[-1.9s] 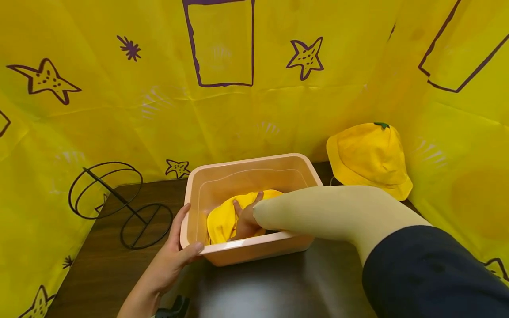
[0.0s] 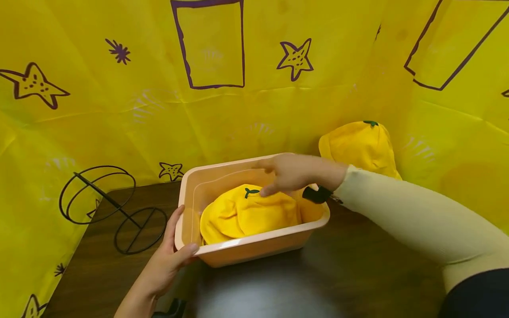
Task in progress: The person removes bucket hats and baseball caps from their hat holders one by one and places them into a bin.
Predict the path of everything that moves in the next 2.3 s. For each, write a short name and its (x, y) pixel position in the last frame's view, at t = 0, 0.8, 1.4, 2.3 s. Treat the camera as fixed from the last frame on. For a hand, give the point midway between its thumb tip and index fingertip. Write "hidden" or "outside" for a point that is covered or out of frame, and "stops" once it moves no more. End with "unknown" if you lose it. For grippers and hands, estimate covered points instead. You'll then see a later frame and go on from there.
yellow bucket hat with green sprout: (360, 150) (361, 161) (367, 160) (391, 123)
right hand: (255, 176) (354, 132) (369, 128) (415, 90)

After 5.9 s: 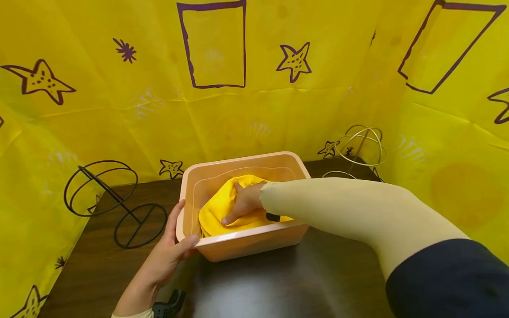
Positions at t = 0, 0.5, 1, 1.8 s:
right hand: (225, 202) (225, 211) (225, 212) unknown

